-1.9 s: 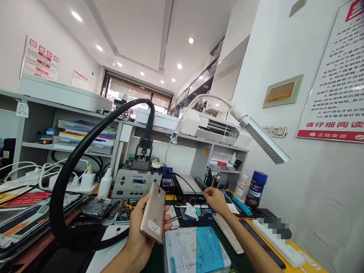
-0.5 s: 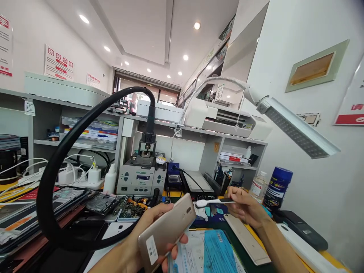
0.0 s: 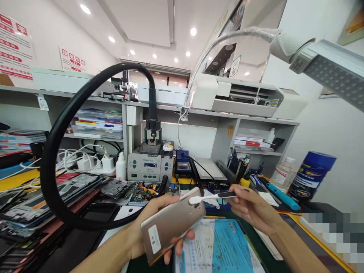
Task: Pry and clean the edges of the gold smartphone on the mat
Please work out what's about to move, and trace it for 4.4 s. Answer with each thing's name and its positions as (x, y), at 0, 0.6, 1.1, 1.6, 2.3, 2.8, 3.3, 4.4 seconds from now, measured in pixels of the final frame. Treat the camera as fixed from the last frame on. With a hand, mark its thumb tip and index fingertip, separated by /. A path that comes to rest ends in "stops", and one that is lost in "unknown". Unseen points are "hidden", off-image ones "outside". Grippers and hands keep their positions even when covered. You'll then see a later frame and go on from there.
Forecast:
white and black toothbrush: (215, 197) (217, 200) (221, 208) (219, 198) (217, 208) (218, 208) (219, 214) (218, 210)
left hand: (181, 197)/(201, 215) (182, 198)/(202, 215) (182, 198)/(200, 216) (182, 199)/(199, 216) (179, 196)/(198, 219) (180, 197)/(196, 223) (180, 197)/(198, 218) (180, 197)/(198, 221)
right hand: (235, 189)/(230, 190) (231, 186)/(232, 191) (233, 186)/(238, 195) (233, 185)/(233, 191) (231, 188)/(229, 192) (232, 193)/(230, 194) (240, 202)/(236, 202) (232, 187)/(232, 198)

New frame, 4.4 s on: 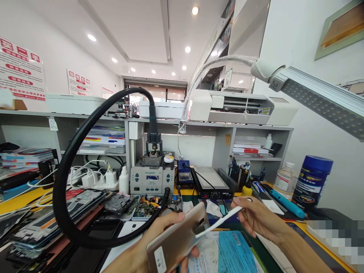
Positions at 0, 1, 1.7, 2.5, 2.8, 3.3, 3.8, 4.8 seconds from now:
white and black toothbrush: (221, 221) (219, 220) (218, 212) (217, 212) (219, 206) (217, 208) (219, 206) (218, 211)
right hand: (233, 197)/(233, 207) (232, 197)/(232, 205) (230, 194)/(229, 202) (232, 190)/(228, 200) (235, 189)/(229, 196) (232, 190)/(227, 199) stops

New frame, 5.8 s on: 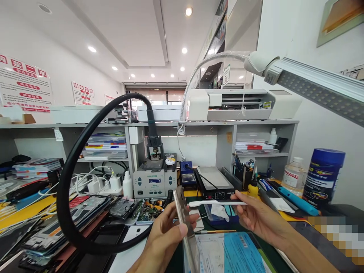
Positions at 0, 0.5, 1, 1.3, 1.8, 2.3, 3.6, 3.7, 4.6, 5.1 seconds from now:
white and black toothbrush: (217, 202) (212, 210) (215, 209) (216, 208) (216, 213) (216, 213) (218, 209) (215, 214) (214, 211) (213, 209)
left hand: (185, 223)/(186, 202) (185, 239)/(183, 199) (190, 245)/(181, 201) (191, 248)/(183, 201) (193, 253)/(184, 202) (193, 252)/(185, 203) (190, 248)/(185, 203) (189, 248)/(185, 203) (187, 243)/(182, 200) (185, 240)/(188, 201)
right hand: (234, 192)/(231, 197) (231, 196)/(226, 201) (233, 196)/(229, 202) (233, 196)/(229, 201) (233, 199)/(231, 205) (232, 202)/(235, 209) (233, 200)/(236, 205) (231, 202)/(238, 211) (228, 201)/(236, 209) (229, 200)/(233, 206)

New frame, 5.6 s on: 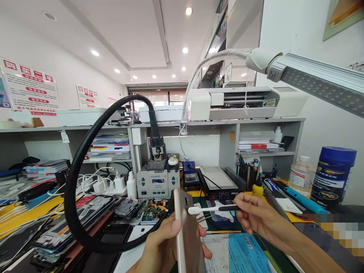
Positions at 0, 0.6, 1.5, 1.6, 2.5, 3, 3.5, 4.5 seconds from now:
gold smartphone: (188, 234) (183, 234) (180, 242) (179, 242) (182, 244) (182, 241) (174, 238) (174, 243)
white and black toothbrush: (217, 209) (221, 210) (226, 221) (227, 220) (230, 219) (227, 216) (232, 212) (224, 227)
left hand: (180, 217)/(203, 230) (177, 208)/(200, 223) (184, 206)/(207, 235) (184, 205)/(206, 234) (191, 215)/(190, 242) (191, 213)/(189, 248) (174, 205)/(201, 225) (171, 206)/(211, 244)
right hand: (234, 199)/(238, 205) (236, 208)/(241, 209) (240, 212)/(245, 214) (240, 211)/(245, 214) (240, 211)/(246, 213) (239, 209)/(245, 211) (246, 197)/(256, 203) (240, 208)/(237, 215)

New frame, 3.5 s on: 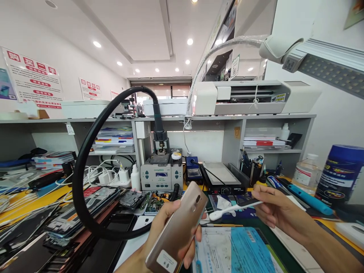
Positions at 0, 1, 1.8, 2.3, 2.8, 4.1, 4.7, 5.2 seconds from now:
gold smartphone: (178, 229) (179, 233) (180, 235) (181, 235) (181, 234) (182, 235) (188, 230) (189, 226)
white and black toothbrush: (236, 207) (228, 221) (223, 205) (224, 208) (223, 208) (223, 224) (236, 208) (226, 221)
left hand: (178, 198)/(205, 218) (176, 198)/(215, 236) (178, 197)/(215, 226) (179, 198)/(217, 227) (181, 199)/(218, 227) (182, 200)/(217, 229) (182, 197)/(199, 211) (184, 194)/(188, 202)
right hand: (251, 193)/(261, 199) (245, 203)/(241, 210) (241, 196)/(243, 207) (241, 201)/(257, 211) (240, 196)/(242, 209) (240, 205)/(246, 220) (250, 193)/(250, 205) (243, 205)/(241, 214)

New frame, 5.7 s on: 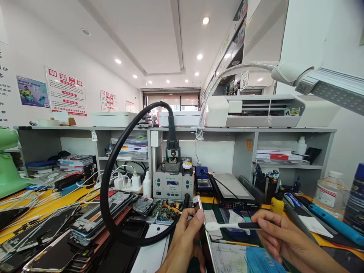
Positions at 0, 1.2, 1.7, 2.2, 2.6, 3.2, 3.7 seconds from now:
white and black toothbrush: (236, 225) (235, 211) (237, 228) (233, 210) (234, 224) (232, 209) (229, 212)
left hand: (201, 208)/(202, 216) (205, 212)/(205, 222) (201, 211)/(215, 230) (201, 213)/(213, 226) (202, 212)/(213, 228) (203, 213)/(212, 229) (203, 211)/(208, 230)
right hand: (257, 215)/(252, 223) (259, 208)/(253, 214) (255, 214)/(256, 227) (255, 207)/(252, 216) (254, 214)/(260, 231) (254, 207)/(251, 216) (250, 215)/(256, 232)

